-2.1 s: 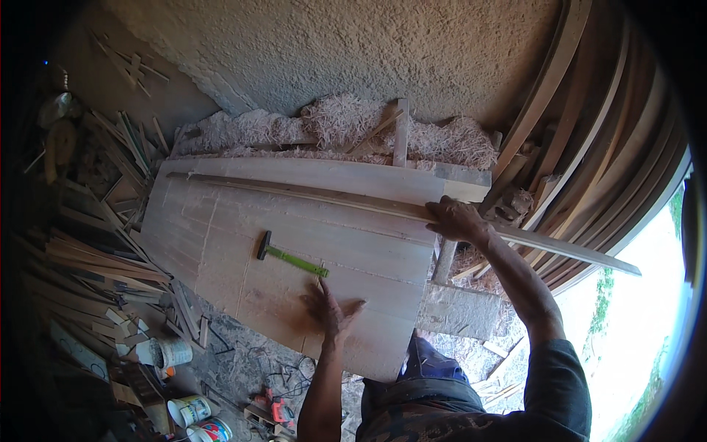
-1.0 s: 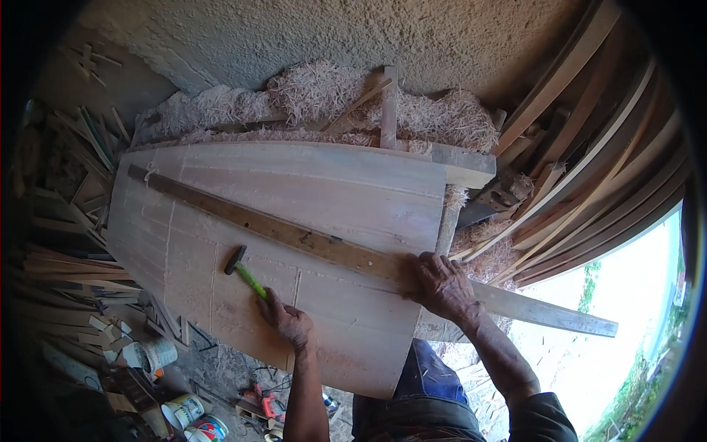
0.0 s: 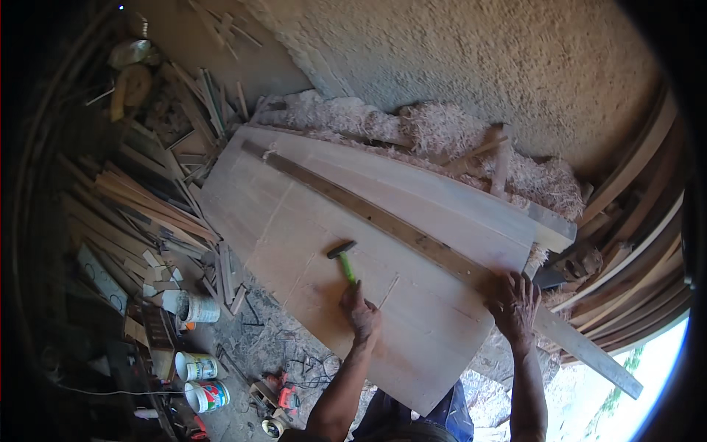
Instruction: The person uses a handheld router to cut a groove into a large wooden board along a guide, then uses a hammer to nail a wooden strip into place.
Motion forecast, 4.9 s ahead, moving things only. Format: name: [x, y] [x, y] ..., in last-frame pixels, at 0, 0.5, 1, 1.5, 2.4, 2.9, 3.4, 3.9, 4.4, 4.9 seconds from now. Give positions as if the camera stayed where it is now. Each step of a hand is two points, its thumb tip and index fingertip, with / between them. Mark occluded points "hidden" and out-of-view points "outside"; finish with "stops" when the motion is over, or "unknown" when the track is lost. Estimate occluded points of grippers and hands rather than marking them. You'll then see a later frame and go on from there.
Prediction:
green-handled hammer: [349, 272] [409, 274] [406, 286] [409, 290] [435, 316] [410, 294] [393, 273] [400, 299] [519, 347] [518, 344]
long wooden strip: [420, 243] [361, 209] [362, 209] [346, 217] [339, 213] [350, 220] [396, 254] [414, 263] [448, 269] [432, 285]
left hand: [362, 301]/[360, 282] [391, 299]/[384, 286] [338, 184]/[309, 178] [330, 197]/[299, 190] [333, 195]/[305, 190] [332, 196]/[305, 190] [323, 193]/[301, 187] [323, 187]/[304, 180] [422, 274]/[438, 247] [414, 285]/[427, 270]
right hand: [487, 303]/[502, 276] [410, 276]/[414, 274] [413, 294]/[418, 299] [417, 301]/[425, 308] [436, 331]/[439, 325] [414, 309]/[419, 312] [390, 294]/[399, 294] [392, 321]/[404, 314] [517, 342]/[518, 349] [502, 350]/[514, 340]

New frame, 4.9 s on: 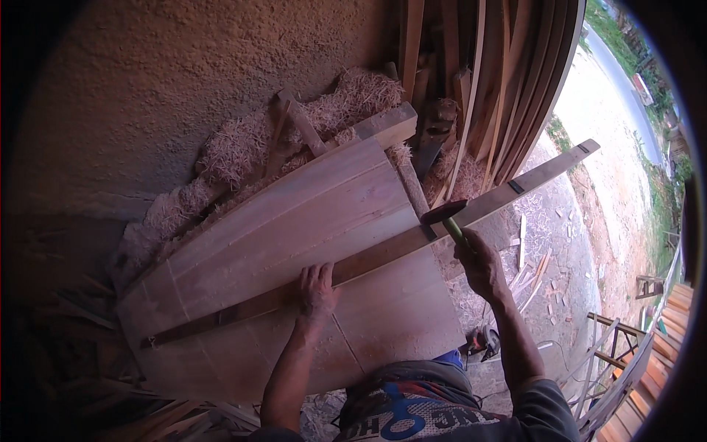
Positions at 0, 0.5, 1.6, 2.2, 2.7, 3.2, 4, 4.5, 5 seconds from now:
green-handled hammer: [460, 238] [358, 239] [396, 221] [190, 326] [185, 313] [178, 314] [307, 335] [322, 350] [322, 350]
long wooden strip: [351, 267] [319, 273] [236, 297] [244, 294] [237, 297] [241, 295] [242, 297] [223, 308] [256, 293]
left hand: [339, 282]/[335, 263] [329, 275]/[330, 262] [199, 308]/[193, 329] [208, 304]/[203, 318] [213, 304]/[206, 317] [214, 303]/[207, 315] [199, 303]/[189, 319] [181, 323]/[192, 326] [163, 352]/[161, 349]
right hand: [455, 250]/[454, 233] [377, 252]/[351, 234] [408, 239]/[387, 208] [194, 337]/[186, 324] [187, 325]/[184, 315] [182, 329]/[180, 318] [318, 343]/[302, 328] [279, 292]/[277, 285] [269, 295]/[271, 286]

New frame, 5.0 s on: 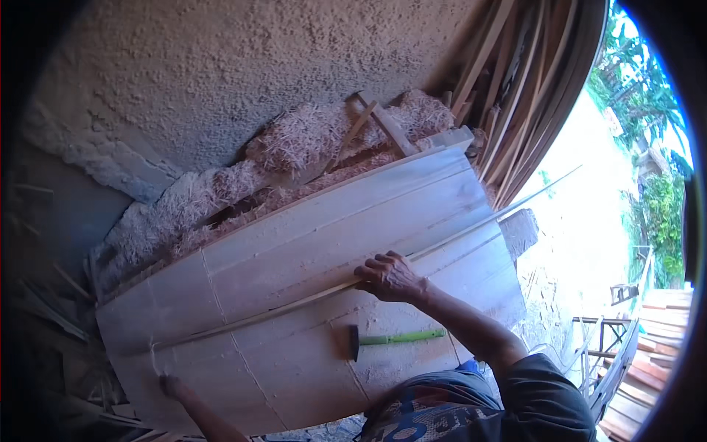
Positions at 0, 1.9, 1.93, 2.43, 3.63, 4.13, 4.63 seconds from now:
long wooden strip: [342, 287] [417, 250] [417, 250] [416, 249] [410, 252] [365, 272] [353, 277]
left hand: [161, 375]/[158, 370] [259, 294]/[227, 319] [260, 293]/[227, 318] [258, 294]/[225, 319] [256, 297]/[224, 325] [273, 292]/[239, 323] [274, 291]/[243, 317]
right hand: [360, 288]/[364, 277] [489, 222]/[485, 201] [489, 222]/[485, 201] [489, 222]/[484, 201] [489, 224]/[482, 202] [492, 223]/[487, 199] [493, 224]/[488, 197]

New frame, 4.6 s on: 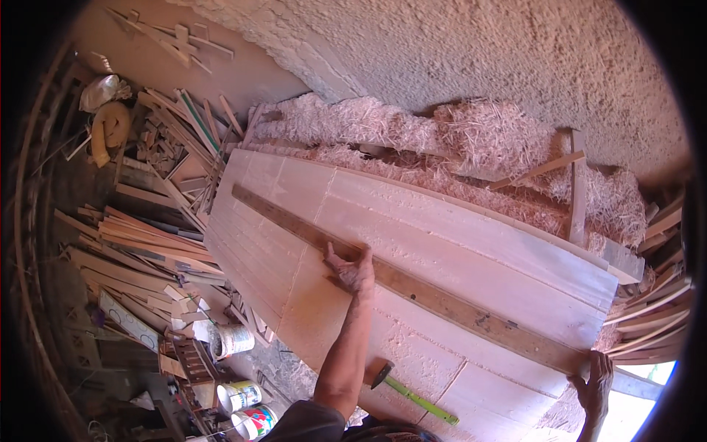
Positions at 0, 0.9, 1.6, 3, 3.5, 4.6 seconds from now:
long wooden strip: [425, 296] [428, 295] [480, 325] [496, 330] [498, 333] [502, 326]
left hand: [367, 246]/[327, 242] [370, 248]/[334, 242] [354, 241]/[326, 235] [503, 294]/[504, 257] unknown

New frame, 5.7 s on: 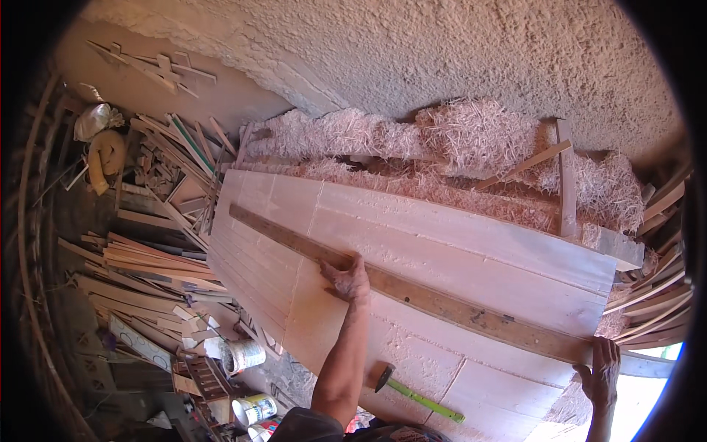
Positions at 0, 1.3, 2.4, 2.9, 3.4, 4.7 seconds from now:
green-handled hammer: [415, 397] [415, 397] [431, 391] [517, 368] [517, 362] [364, 327]
long wooden strip: [420, 297] [470, 313] [338, 256] stops
left hand: [358, 253]/[318, 260] [382, 243]/[355, 227] [472, 266]/[461, 233] [475, 266]/[465, 234] [474, 266]/[464, 234] [298, 245]/[282, 241]
right hand: [575, 368]/[596, 339] [574, 364]/[589, 339] [429, 393]/[430, 378] [508, 370]/[533, 342] [509, 355]/[530, 329] [367, 338]/[373, 317]

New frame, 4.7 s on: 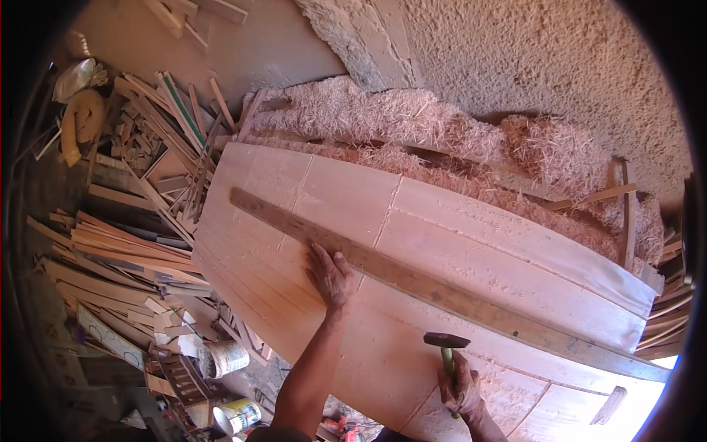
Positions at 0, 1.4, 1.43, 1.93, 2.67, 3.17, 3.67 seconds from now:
green-handled hammer: [449, 365] [379, 303] [376, 294] [323, 249] [416, 353] [431, 379] [424, 411]
left hand: [338, 253]/[312, 245] [349, 256]/[323, 245] [349, 256]/[324, 245] [356, 251]/[331, 242] [312, 294]/[308, 277] outside/[404, 434] outside
right hand: [443, 374]/[454, 350] [397, 322]/[383, 293] [391, 311]/[378, 280] [344, 254]/[330, 225] [417, 355]/[424, 327] [440, 377]/[433, 363] outside/[392, 435]

